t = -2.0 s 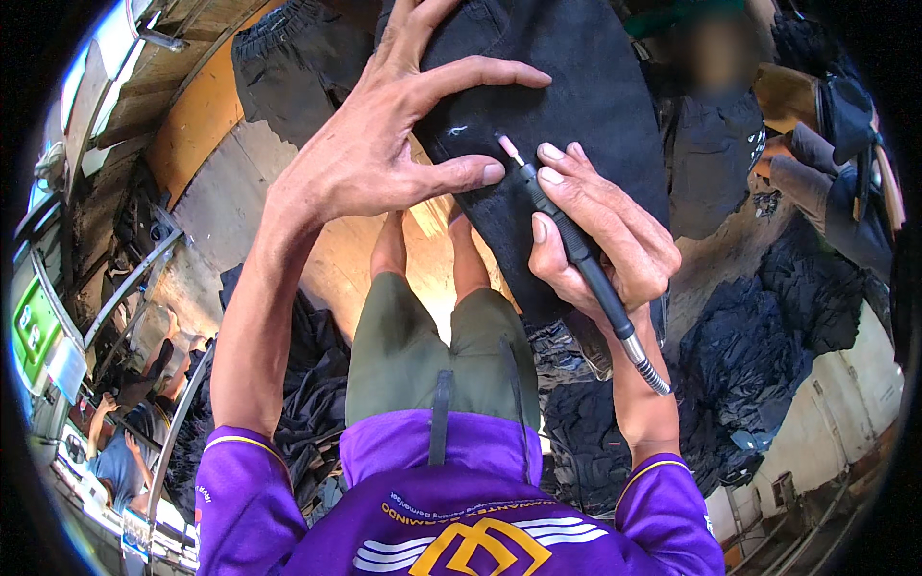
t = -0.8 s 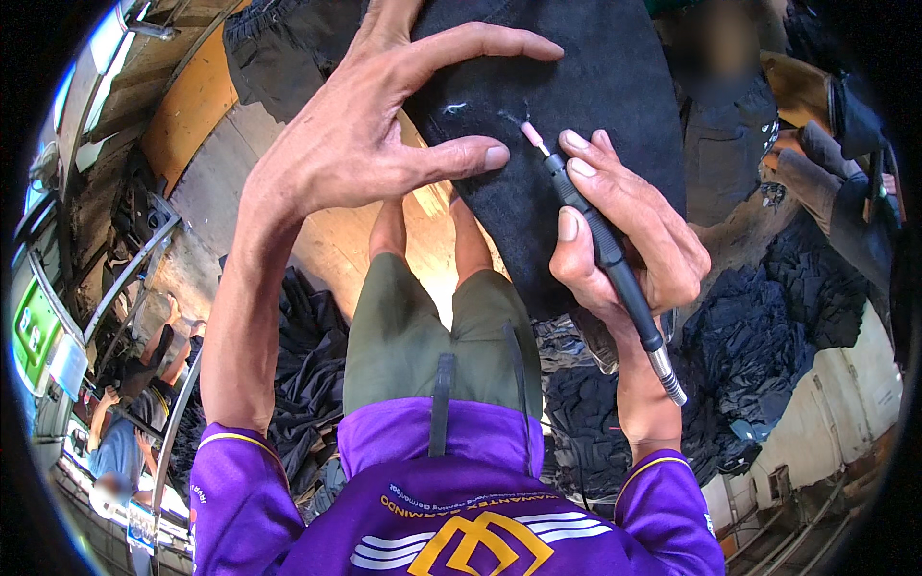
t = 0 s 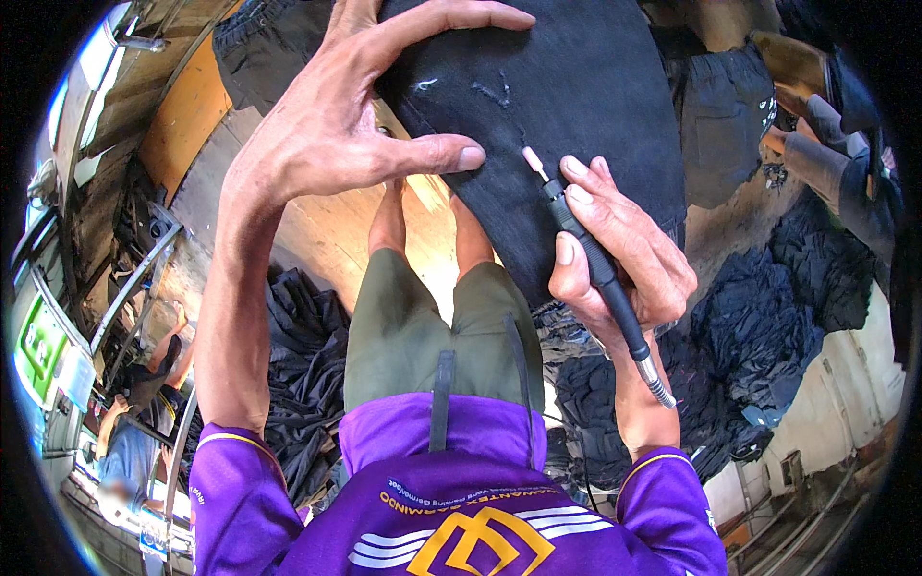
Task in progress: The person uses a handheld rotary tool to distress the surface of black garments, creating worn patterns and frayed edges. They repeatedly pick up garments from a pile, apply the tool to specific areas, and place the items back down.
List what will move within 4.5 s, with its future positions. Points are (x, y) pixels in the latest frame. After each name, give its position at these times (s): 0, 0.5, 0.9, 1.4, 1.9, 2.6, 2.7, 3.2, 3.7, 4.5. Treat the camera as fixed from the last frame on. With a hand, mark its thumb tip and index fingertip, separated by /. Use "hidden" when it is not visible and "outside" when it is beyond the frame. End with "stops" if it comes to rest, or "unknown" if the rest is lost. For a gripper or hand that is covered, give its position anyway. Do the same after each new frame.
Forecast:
black rotary tool with pink tip: (594, 259) (605, 238) (613, 259) (692, 282) (650, 307) (592, 320) (594, 320) (608, 311) (622, 304) (624, 305)
black shorts: hidden hidden hidden (547, 90) (523, 91) (542, 129) (543, 130) (543, 129) (544, 125) (522, 102)
right hand: (576, 226)/(576, 181) (581, 200)/(581, 155) (593, 220)/(592, 176) (677, 267)/(693, 211) (628, 272)/(645, 240) (570, 287)/(580, 262) (572, 286)/(583, 261) (592, 279)/(603, 249) (603, 271)/(623, 243) (602, 268)/(621, 240)

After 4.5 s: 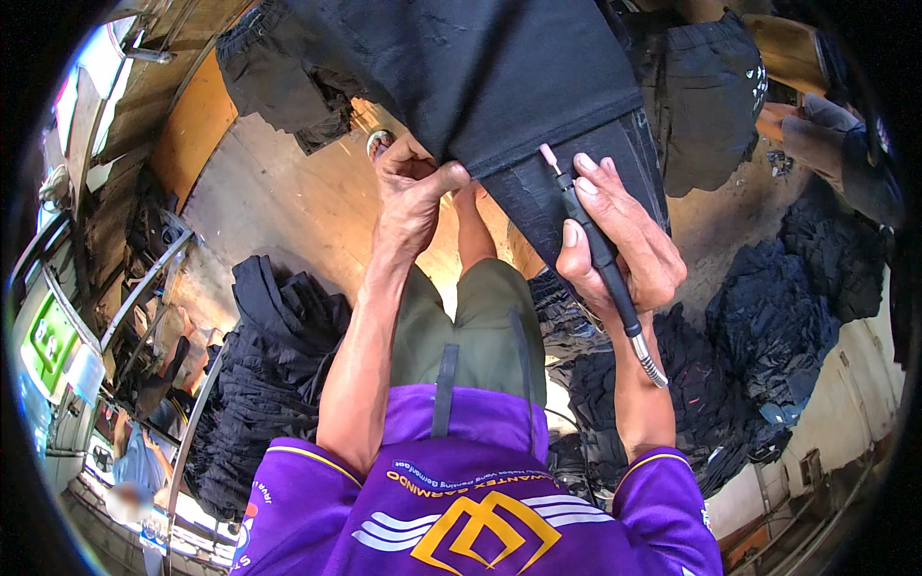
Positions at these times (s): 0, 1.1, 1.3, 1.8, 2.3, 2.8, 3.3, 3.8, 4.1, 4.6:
black rotary tool with pink tip: (599, 252) (633, 233) (640, 228) (657, 228) (656, 232) (646, 231) (636, 236) (608, 247) (588, 257) (603, 244)
black shorts: (483, 69) (464, 75) (461, 75) (464, 75) (460, 74) (466, 73) (468, 72) (485, 73) stops
left hand: (467, 165)/(443, 160) (466, 180)/(447, 140) (464, 183)/(445, 142) (461, 178)/(444, 144) (457, 160)/(442, 132) stops
right hand: (573, 215)/(585, 179) (615, 194)/(630, 159) (624, 189)/(641, 154) (639, 181)/(661, 155) (640, 189)/(661, 159) (632, 185)/(647, 154) (619, 194)/(632, 160) (585, 209)/(597, 174) (561, 224)/(566, 189) (584, 218)/(593, 175)

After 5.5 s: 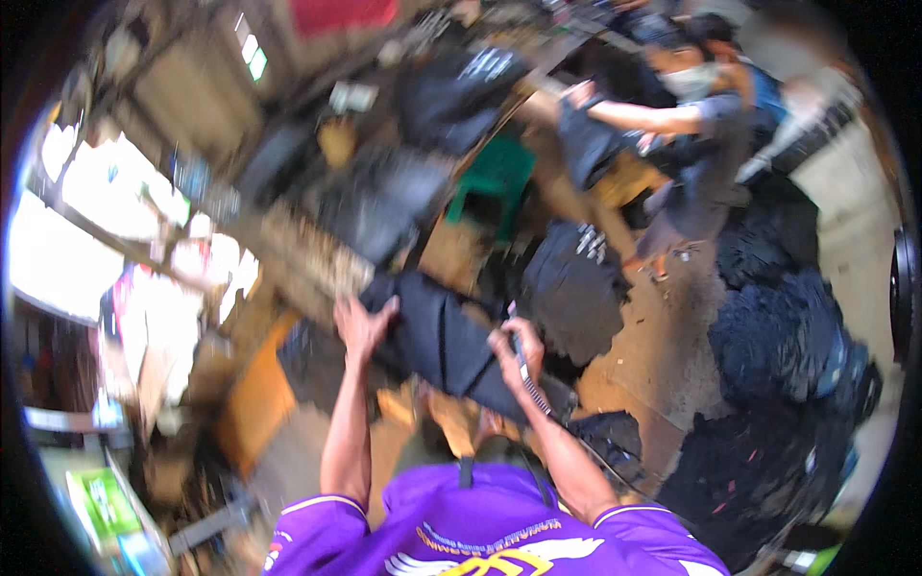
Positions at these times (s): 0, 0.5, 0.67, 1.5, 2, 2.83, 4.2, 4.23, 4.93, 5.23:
black rotary tool with pink tip: (520, 360) (546, 380) (582, 415) (550, 498) (534, 532) (612, 490) (535, 396) (534, 396) (525, 385) (524, 391)
black shorts: (439, 338) (452, 338) (487, 362) (414, 403) (334, 365) stops
black shorts: (605, 444) (605, 444) (605, 444) (605, 444) (605, 444) (605, 467) (492, 381) (492, 381) (477, 359) (472, 361)
left hand: (397, 305)/(344, 290) (427, 336)/(434, 337) (495, 340)/(483, 336) (377, 443)/(373, 441) (353, 453)/(349, 436) (573, 483)/(582, 467) (472, 372)/(459, 326) (466, 370)/(454, 325) (469, 329)/(480, 342) (446, 322)/(453, 320)
right hand: (496, 337)/(506, 331) (543, 364)/(544, 356) (585, 399)/(585, 393) (538, 474)/(548, 471) (537, 505)/(537, 502) (611, 475)/(627, 475) (529, 375)/(546, 368) (525, 375)/(544, 369) (508, 361)/(541, 358) (510, 363)/(544, 360)

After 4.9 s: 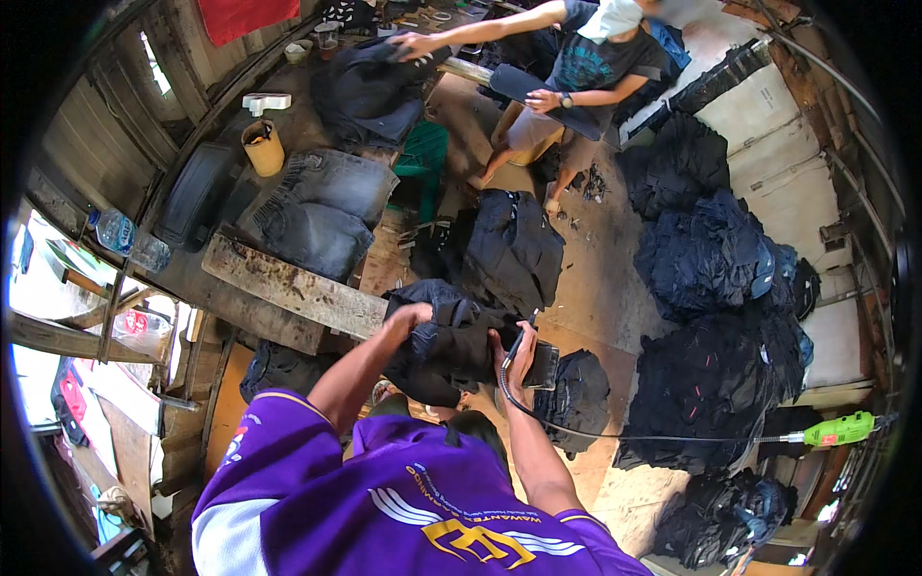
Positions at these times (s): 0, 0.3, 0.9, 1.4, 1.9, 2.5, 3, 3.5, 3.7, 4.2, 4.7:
black rotary tool with pink tip: (513, 350) (513, 356) (486, 313) (489, 341) (480, 334) (478, 336) (483, 338) (484, 332) (480, 329) (484, 332) (493, 336)
left hand: (448, 313)/(459, 322) (422, 312)/(426, 308) (413, 332)/(405, 313) (441, 350)/(434, 312) (441, 344)/(431, 303) unknown
right hand: (491, 332)/(521, 322) (492, 334)/(523, 323) (453, 307)/(473, 288) (470, 337)/(467, 324) (463, 329)/(456, 316) (460, 336)/(454, 323) (470, 337)/(460, 326) (471, 330)/(464, 319) (466, 328)/(459, 314) (470, 329)/(463, 316) (480, 334)/(473, 320)

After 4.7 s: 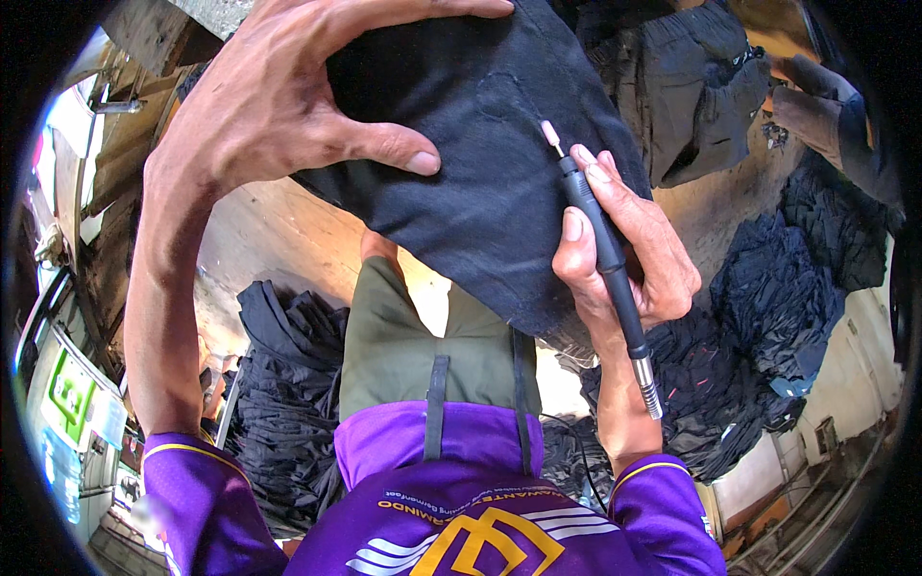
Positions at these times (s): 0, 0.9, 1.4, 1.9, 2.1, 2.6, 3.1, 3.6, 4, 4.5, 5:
black rotary tool with pink tip: (608, 252) (613, 280) (621, 283) (623, 294) (624, 300) (684, 292) (586, 330) (568, 337) (582, 328) (590, 324) (563, 339)
black shorts: (473, 144) (529, 179) (528, 185) (530, 189) (526, 188) (416, 141) (460, 158) (465, 167) stops
left hand: (428, 151)/(479, 13) (471, 207)/(560, 76) (447, 189)/(561, 67) (467, 200)/(556, 70) (453, 188)/(537, 63) (581, 172)/(643, 61) (615, 116)/(593, 80) (613, 114)/(587, 77) (614, 110)/(593, 78) stops
right hand: (578, 210)/(596, 162) (582, 238)/(599, 205) (593, 242)/(612, 209) (596, 250)/(615, 219) (602, 262)/(621, 226) (688, 267)/(696, 228) (558, 298)/(566, 273) (537, 305)/(537, 285) (552, 291)/(561, 266) (565, 288)/(572, 255) (532, 308)/(530, 287)

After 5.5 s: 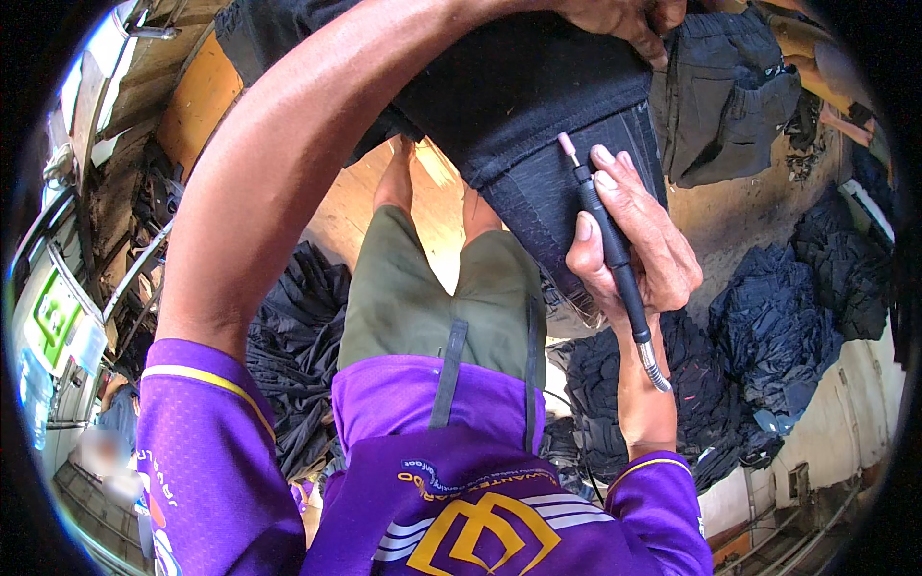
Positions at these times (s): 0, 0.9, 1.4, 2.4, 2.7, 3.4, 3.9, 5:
black rotary tool with pink tip: (614, 246) (603, 265) (564, 277) (588, 264) (597, 260) (622, 256) (637, 247) (590, 261)
black shorts: (501, 79) (463, 65) (466, 73) (467, 82) stops
left hand: (647, 55)/(628, 23) (444, 160)/(443, 145) (449, 157)/(448, 144) (447, 158)/(445, 143) stops
right hand: (588, 209)/(602, 168) (579, 225)/(593, 190) (541, 240)/(545, 205) (565, 227)/(581, 190) (576, 223)/(594, 187) (605, 214)/(630, 179) (629, 202)/(655, 168) (569, 227)/(586, 188)

